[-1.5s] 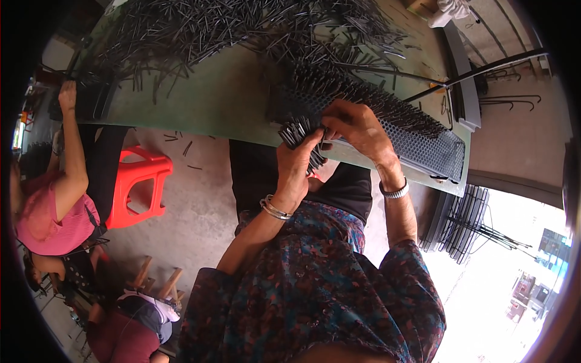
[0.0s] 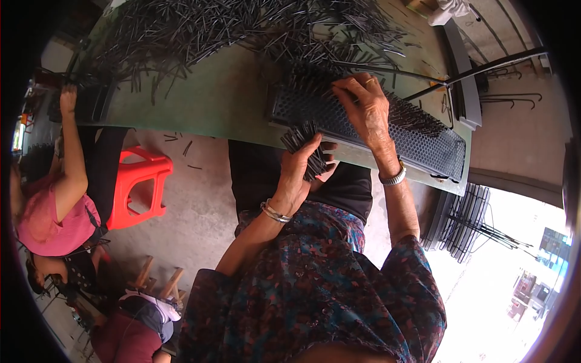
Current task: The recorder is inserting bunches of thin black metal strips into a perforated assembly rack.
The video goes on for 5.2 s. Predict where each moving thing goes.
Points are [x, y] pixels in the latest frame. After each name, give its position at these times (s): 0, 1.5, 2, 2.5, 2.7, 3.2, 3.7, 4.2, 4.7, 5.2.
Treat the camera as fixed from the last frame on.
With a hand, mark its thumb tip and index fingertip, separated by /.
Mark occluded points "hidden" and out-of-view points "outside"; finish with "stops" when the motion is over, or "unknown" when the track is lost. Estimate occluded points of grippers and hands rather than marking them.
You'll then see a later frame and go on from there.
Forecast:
bundle of thin black metal strips: [307, 148] [308, 149] [314, 148] [312, 147] [313, 147] [313, 147] [318, 149] [320, 148] [311, 145] [326, 151]
left hand: [316, 134]/[322, 136] [323, 138]/[328, 138] [326, 139]/[327, 142] [326, 139]/[326, 144] [326, 138]/[327, 146] [326, 138]/[328, 144] [332, 141]/[336, 144] [335, 142]/[338, 146] [328, 134]/[333, 137] [340, 142]/[345, 144]
right hand: [339, 92]/[338, 83] [357, 106]/[357, 103] [361, 93]/[364, 89] [357, 93]/[359, 88] [352, 91]/[351, 84] [350, 106]/[350, 94] [342, 127]/[337, 125] [342, 130]/[336, 125] [377, 106]/[374, 102] [375, 93]/[374, 89]

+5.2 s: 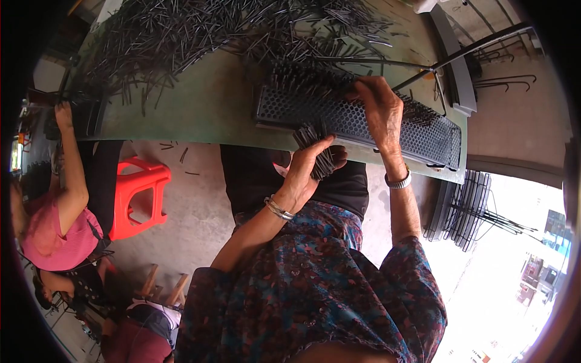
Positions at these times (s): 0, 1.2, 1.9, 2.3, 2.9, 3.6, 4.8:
bundle of thin black metal strips: [315, 148] [316, 148] [315, 149] [313, 146] [313, 145] [313, 147] [302, 147]
left hand: [328, 138]/[334, 140] [329, 139]/[336, 141] [327, 137]/[331, 143] [327, 138]/[329, 142] [327, 137]/[328, 142] [327, 138]/[330, 143] [317, 135]/[319, 143]
right hand: [360, 86]/[358, 82] [345, 95]/[344, 86] [343, 90]/[344, 83] [346, 90]/[347, 82] [353, 98]/[353, 85] [373, 93]/[375, 90] [323, 126]/[322, 118]

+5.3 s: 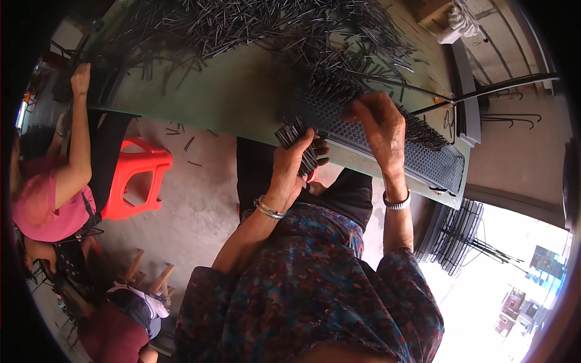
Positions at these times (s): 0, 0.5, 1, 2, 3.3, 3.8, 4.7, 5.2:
right hand: [353, 106]/[354, 102] [331, 84]/[337, 83] [322, 89]/[325, 86] [313, 118]/[314, 106] [324, 124]/[321, 121] [350, 88]/[350, 84] [334, 86]/[334, 80] [324, 90]/[324, 83]

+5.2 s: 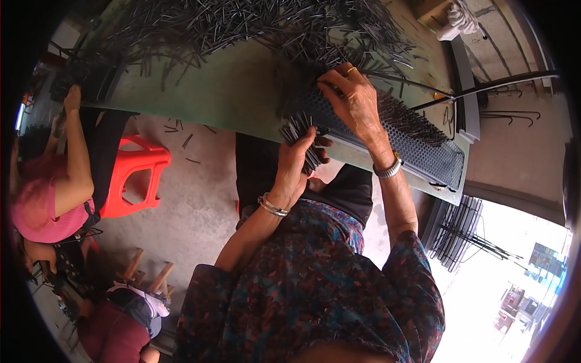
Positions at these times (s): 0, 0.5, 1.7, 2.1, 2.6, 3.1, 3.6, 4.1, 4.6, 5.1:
bundle of thin black metal strips: [301, 139] [302, 140] [302, 142] [304, 144] [311, 142] [312, 141] [311, 141] [312, 142] [307, 141] [314, 144]
left hand: [313, 128]/[317, 131] [313, 129]/[316, 132] [313, 130]/[317, 132] [320, 132]/[323, 131] [332, 137]/[334, 136] [329, 138]/[331, 137] [329, 137]/[329, 133] [329, 139]/[331, 137] [324, 134]/[324, 135] [326, 133]/[332, 139]
right hand: [325, 87]/[325, 79] [328, 90]/[330, 83] [325, 86]/[329, 79] [325, 118]/[326, 109] [335, 125]/[331, 123] [337, 125]/[331, 120] [339, 123]/[332, 117] [336, 126]/[331, 124] [343, 122]/[338, 121] [362, 91]/[363, 88]

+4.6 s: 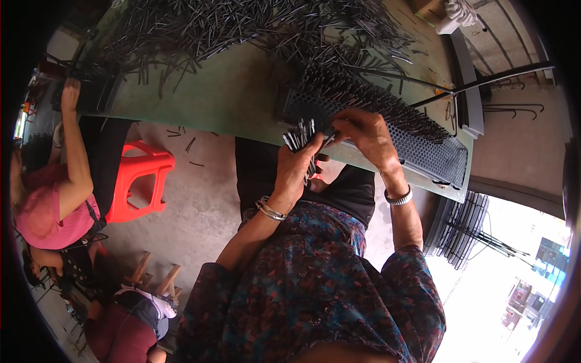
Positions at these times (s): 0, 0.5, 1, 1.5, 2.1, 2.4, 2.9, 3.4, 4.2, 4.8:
bundle of thin black metal strips: [304, 142] [312, 145] [312, 146] [310, 148] [310, 145] [310, 144] [314, 144] [314, 147] [316, 149] [318, 150]
left hand: [321, 135]/[321, 136] [323, 133]/[330, 139] [322, 135]/[330, 139] [321, 139]/[325, 140] [322, 139]/[326, 141] [323, 138]/[324, 143] [328, 138]/[329, 144] [328, 136]/[332, 139] [328, 141]/[331, 144] [331, 143]/[333, 148]
right hand: [339, 122]/[335, 121] [358, 89]/[358, 86] [355, 90]/[355, 86] [352, 91]/[352, 88] [335, 94]/[336, 86] [338, 90]/[341, 77] [337, 125]/[334, 120] [370, 102]/[369, 99] [366, 99]/[366, 92] [359, 106]/[358, 97]

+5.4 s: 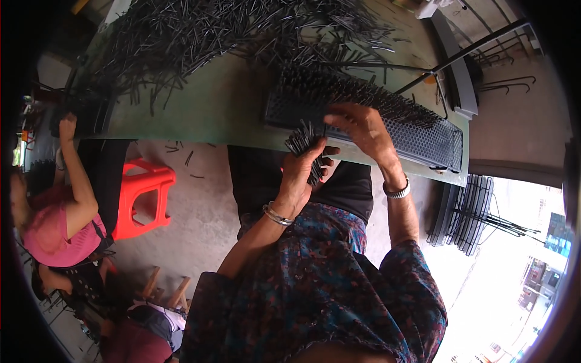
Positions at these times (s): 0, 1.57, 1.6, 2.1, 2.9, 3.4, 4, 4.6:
bundle of thin black metal strips: [307, 149] [316, 146] [317, 147] [320, 147] [327, 152] [324, 150] [324, 154] [328, 153]
left hand: [321, 138]/[325, 140] [327, 138]/[335, 143] [328, 137]/[335, 143] [335, 138]/[340, 141] [340, 140]/[346, 141] [337, 142]/[343, 143] [336, 144]/[341, 148] [341, 145]/[346, 147]
right hand: [331, 117]/[331, 107] [346, 98]/[346, 89] [346, 99]/[347, 89] [341, 128]/[338, 126] [375, 98]/[374, 95] [374, 97]/[373, 93] [365, 103]/[365, 95] [362, 100]/[363, 91]

